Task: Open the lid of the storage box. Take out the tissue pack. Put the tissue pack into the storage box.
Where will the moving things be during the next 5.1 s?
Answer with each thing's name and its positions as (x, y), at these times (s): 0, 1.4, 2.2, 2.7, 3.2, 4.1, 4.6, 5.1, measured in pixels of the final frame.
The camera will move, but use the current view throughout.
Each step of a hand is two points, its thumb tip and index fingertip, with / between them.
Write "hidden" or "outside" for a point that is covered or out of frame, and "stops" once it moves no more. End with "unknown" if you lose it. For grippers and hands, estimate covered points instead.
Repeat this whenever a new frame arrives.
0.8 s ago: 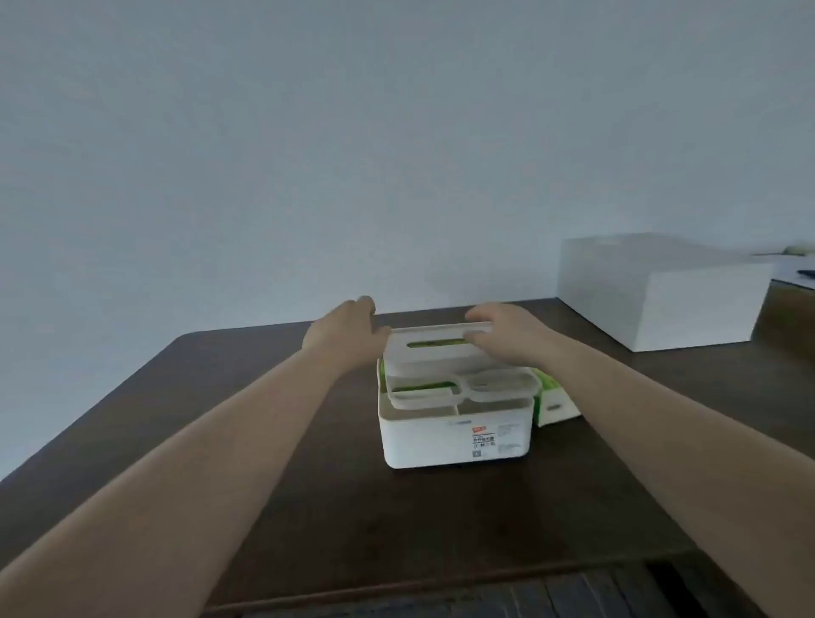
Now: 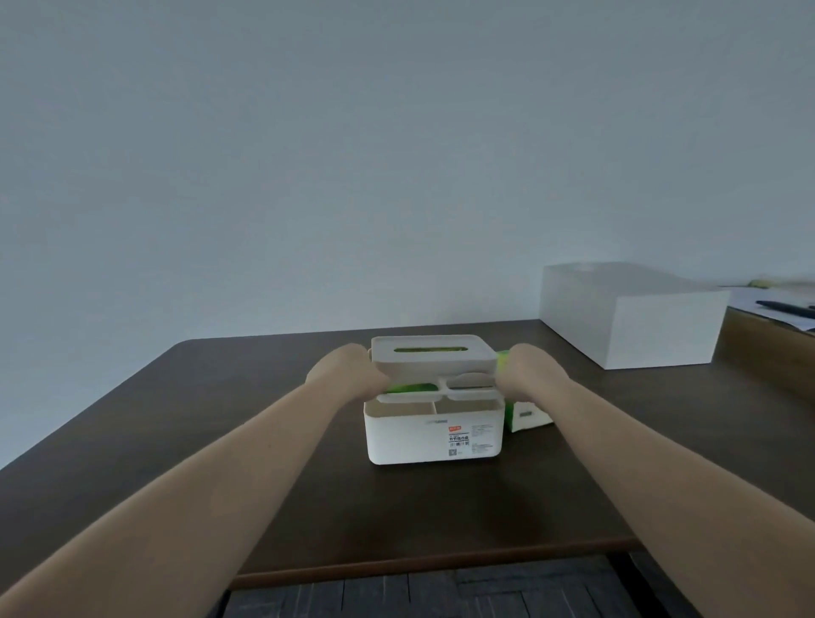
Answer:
white slotted box lid: (434, 362) (303, 403) (306, 414) stops
green tissue pack: (418, 386) (418, 386) (418, 386) (430, 364) (409, 309) (348, 347) stops
green tissue pack: (527, 408) (527, 408) (527, 408) (519, 387) (514, 374) (429, 350) (433, 361) (424, 367)
left hand: (365, 383)/(359, 377) (222, 421)/(213, 442) (354, 348)/(343, 367) (377, 362)/(374, 365) (363, 299)/(363, 311) (319, 343)/(316, 352) (305, 348)/(306, 349) (228, 393)/(220, 397)
right hand: (520, 385)/(516, 387) (351, 385)/(344, 392) (465, 334)/(462, 337) (483, 390)/(515, 356) (519, 379)/(526, 348) (448, 372)/(415, 330) (431, 355)/(424, 342) (361, 338)/(365, 351)

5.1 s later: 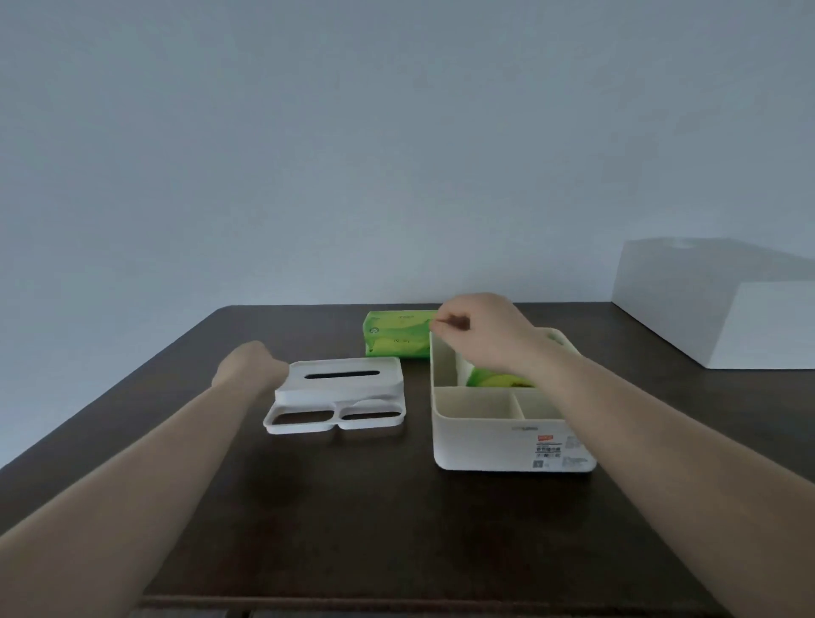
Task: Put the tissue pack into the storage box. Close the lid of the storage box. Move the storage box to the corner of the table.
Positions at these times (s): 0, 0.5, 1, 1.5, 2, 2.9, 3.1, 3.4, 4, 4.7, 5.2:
white slotted box lid: (339, 390) (346, 387) (345, 388) (369, 319) (500, 331) (494, 359) (496, 359) (500, 358) (497, 363) (492, 368) (489, 367)
left hand: (275, 371)/(266, 375) (282, 398)/(257, 420) (276, 395)/(257, 413) (281, 344)/(273, 357) (427, 356)/(416, 353) (455, 376)/(427, 386) (449, 365)/(427, 388) (449, 362)/(430, 392) (452, 388)/(434, 388) (444, 333)/(438, 318) (443, 337)/(437, 332)
right hand: (432, 320)/(435, 335) (394, 391)/(391, 395) (390, 397)/(385, 370) (443, 333)/(425, 318) (602, 357)/(572, 322) (594, 393)/(566, 352) (600, 392)/(572, 358) (612, 391)/(581, 363) (599, 389)/(579, 384) (551, 337)/(547, 350) (543, 341)/(547, 327)

